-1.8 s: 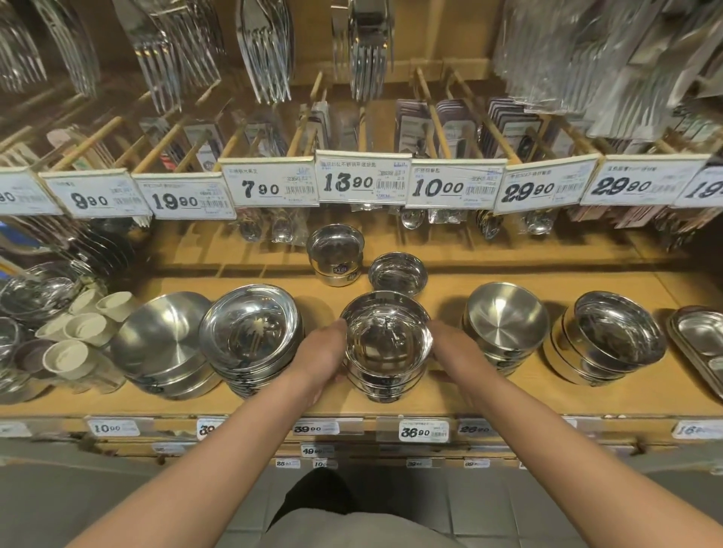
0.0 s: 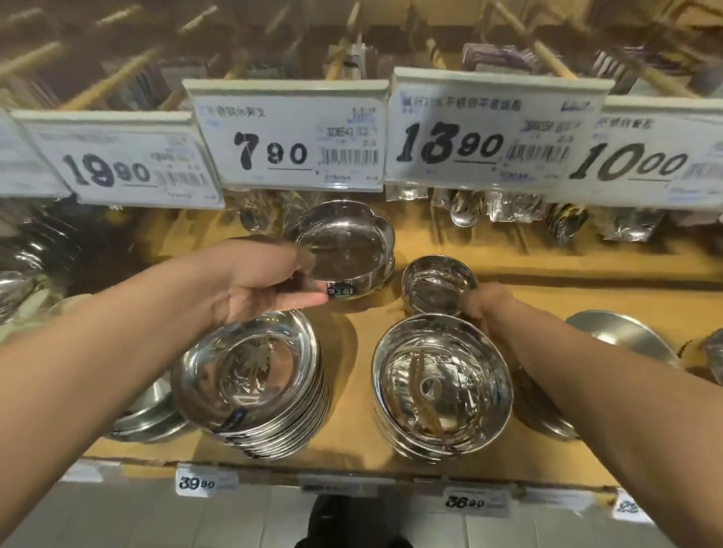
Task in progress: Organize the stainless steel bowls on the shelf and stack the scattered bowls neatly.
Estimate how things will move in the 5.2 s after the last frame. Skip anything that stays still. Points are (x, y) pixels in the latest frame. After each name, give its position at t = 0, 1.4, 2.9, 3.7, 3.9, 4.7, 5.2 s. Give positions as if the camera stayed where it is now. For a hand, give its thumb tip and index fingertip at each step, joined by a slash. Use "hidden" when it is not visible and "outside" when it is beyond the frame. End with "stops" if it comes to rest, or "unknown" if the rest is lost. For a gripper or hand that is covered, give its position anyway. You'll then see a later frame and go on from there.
shallow polished steel bowl: (340, 249) (558, 321) outside outside outside outside outside
shallow polished steel bowl: (438, 286) outside outside outside outside stops
left hand: (309, 276)/(314, 270) (482, 373)/(493, 346) outside outside outside outside outside
right hand: (461, 296)/(462, 303) outside outside outside outside outside outside

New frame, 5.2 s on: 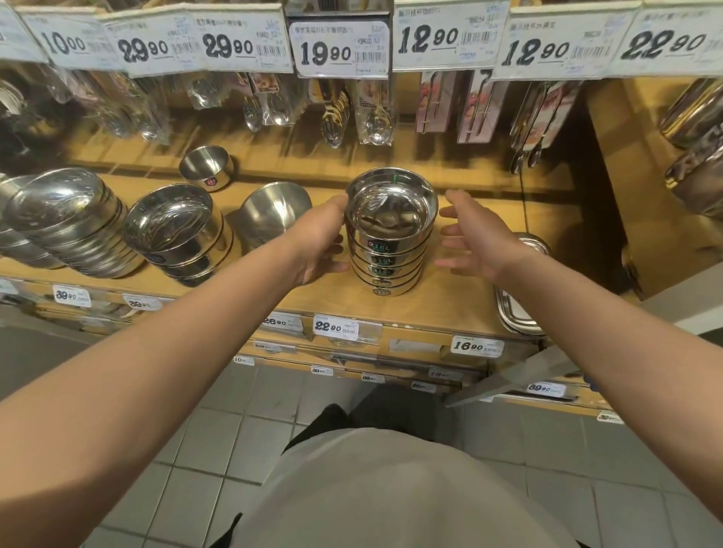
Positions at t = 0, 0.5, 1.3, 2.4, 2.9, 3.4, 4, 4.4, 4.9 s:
shallow polished steel bowl: (391, 208) (390, 203) (388, 186) stops
shallow polished steel bowl: (389, 255) (388, 247) (388, 236) hidden hidden hidden hidden hidden hidden
small brushed steel bowl: (207, 168) (207, 168) (207, 168) (207, 168) (207, 168) (206, 167) (183, 138) (145, 144) (237, 172)
stack of small polished steel bowls: (387, 275) (387, 267) (389, 239) stops
left hand: (355, 197)/(362, 220) (355, 191)/(377, 211) (334, 185)/(344, 209) (13, 199)/(30, 204) (10, 152)/(26, 155) (29, 173)/(39, 169) (44, 163)/(49, 159) (89, 153)/(101, 164) (211, 168)/(214, 178)
right hand: (445, 192)/(437, 210) (428, 198)/(416, 209) (458, 201)/(445, 222) (167, 184)/(163, 206) (182, 145)/(199, 151) (211, 174)/(226, 175) (199, 145)/(191, 143) (186, 169)/(191, 171) (265, 177)/(269, 177)

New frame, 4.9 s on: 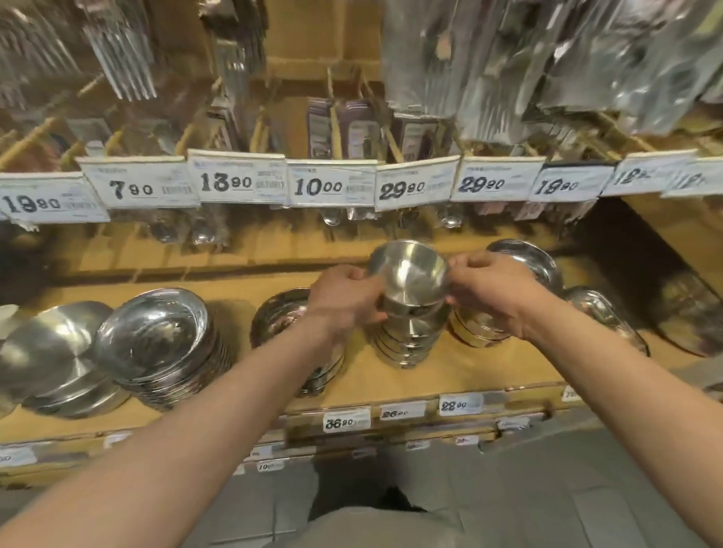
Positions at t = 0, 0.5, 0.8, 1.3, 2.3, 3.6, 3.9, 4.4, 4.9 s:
shallow polished steel bowl: (528, 262) (528, 262) (528, 262) (528, 262) (528, 262) (528, 262) (528, 262) (528, 262) (521, 276)
small brushed steel bowl: (409, 277) (413, 291) (416, 293) stops
left hand: (391, 277)/(380, 285) (386, 294)/(386, 305) (386, 303)/(391, 305) (384, 303)/(386, 303) (362, 296)/(375, 301) (365, 333)/(376, 343) (411, 385)/(424, 393) (477, 311)/(473, 300) (476, 304)/(490, 300)
right hand: (442, 278)/(439, 278) (441, 299)/(444, 299) (444, 298)/(442, 298) (443, 297)/(441, 293) (451, 286)/(426, 290) (462, 314)/(444, 319) (511, 366)/(489, 369) (550, 288)/(529, 291) (527, 288)/(509, 292)

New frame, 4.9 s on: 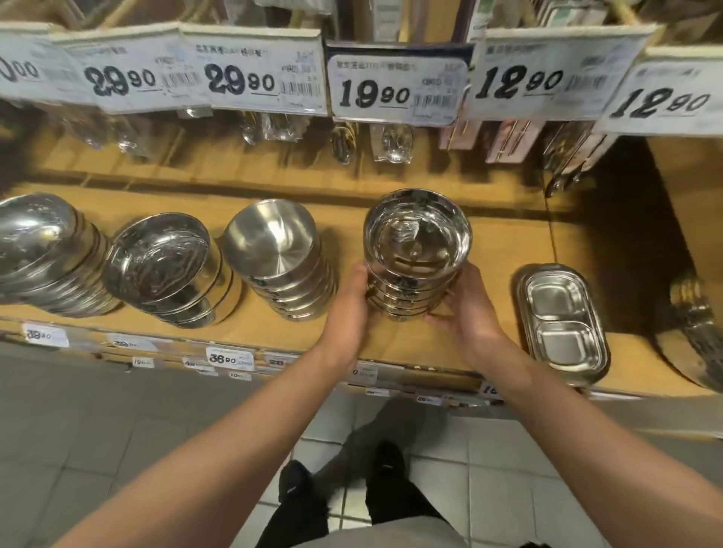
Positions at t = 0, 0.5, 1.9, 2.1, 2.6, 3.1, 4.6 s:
shallow polished steel bowl: (417, 237) (403, 226) (391, 205) stops
stack of small polished steel bowls: (409, 285) (398, 274) (384, 251) stops
left hand: (370, 264)/(393, 263) (362, 260)/(389, 253) (174, 349)/(193, 350) (105, 359)/(128, 358) outside outside outside/(45, 240)
right hand: (455, 255)/(436, 256) (442, 243)/(422, 245) (322, 334)/(316, 344) (250, 341)/(252, 343) (76, 331)/(90, 332) (53, 278)/(105, 282) (39, 283)/(91, 249)

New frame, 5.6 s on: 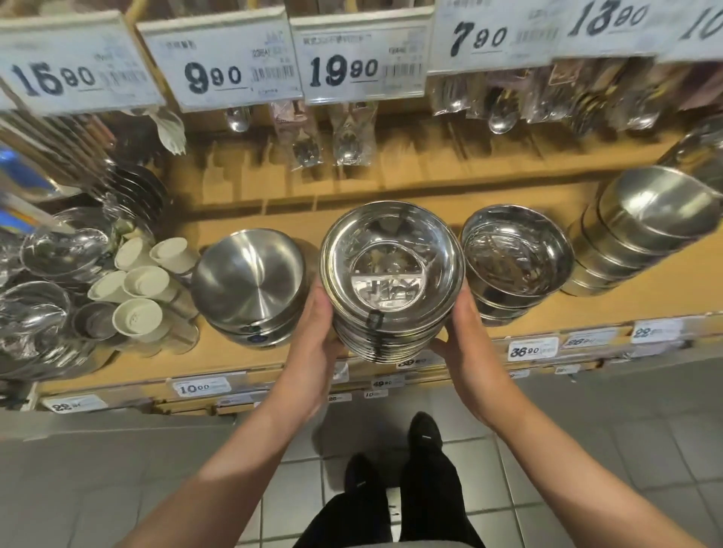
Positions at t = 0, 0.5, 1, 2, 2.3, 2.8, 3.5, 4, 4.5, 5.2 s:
tall stack of wide-rimmed steel dishes: (391, 279) (610, 312) outside outside outside outside outside outside outside hidden
left hand: (330, 286)/(343, 263) (576, 296)/(576, 259) outside outside outside outside outside (593, 335)/(569, 327) (462, 277)/(443, 269) (449, 254)/(474, 256)
right hand: (449, 288)/(440, 255) outside/(699, 283) outside outside outside outside outside (710, 294)/(685, 302) (590, 271)/(563, 261) (556, 244)/(518, 243)

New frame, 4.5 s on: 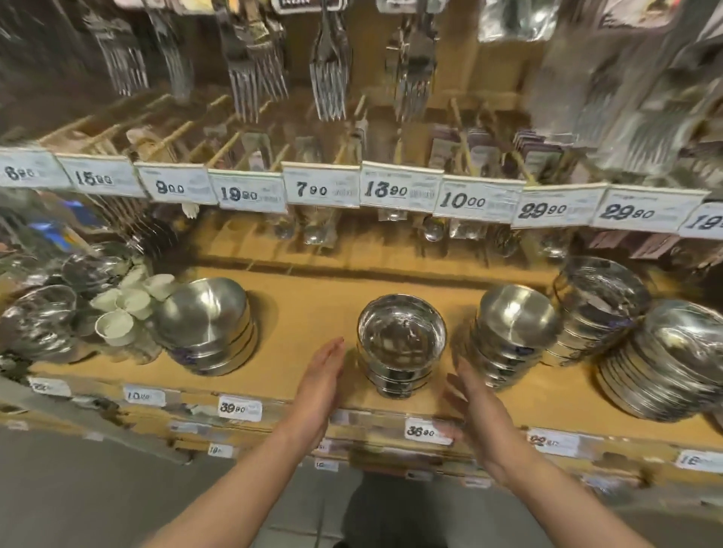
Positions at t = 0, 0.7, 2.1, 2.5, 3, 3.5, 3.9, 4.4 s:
stack of large polished steel bowls: (401, 343) (403, 339) (313, 273) stops
stack of large brushed steel bowls: (206, 325) (206, 325) (206, 325) (206, 325) (206, 321) (256, 337) (306, 346) (297, 343)
left hand: (344, 342)/(344, 335) (353, 325)/(379, 332) (276, 285)/(289, 282) (212, 363)/(229, 366) (157, 316)/(180, 307) (211, 329)/(230, 324) (264, 334)/(283, 330) (269, 271)/(285, 271)
right hand: (455, 361)/(451, 351) (444, 334)/(421, 329) (349, 275)/(326, 280) (299, 325)/(293, 328) (245, 304)/(239, 302) (299, 329)/(280, 327) (351, 346)/(332, 346) (366, 266)/(361, 267)

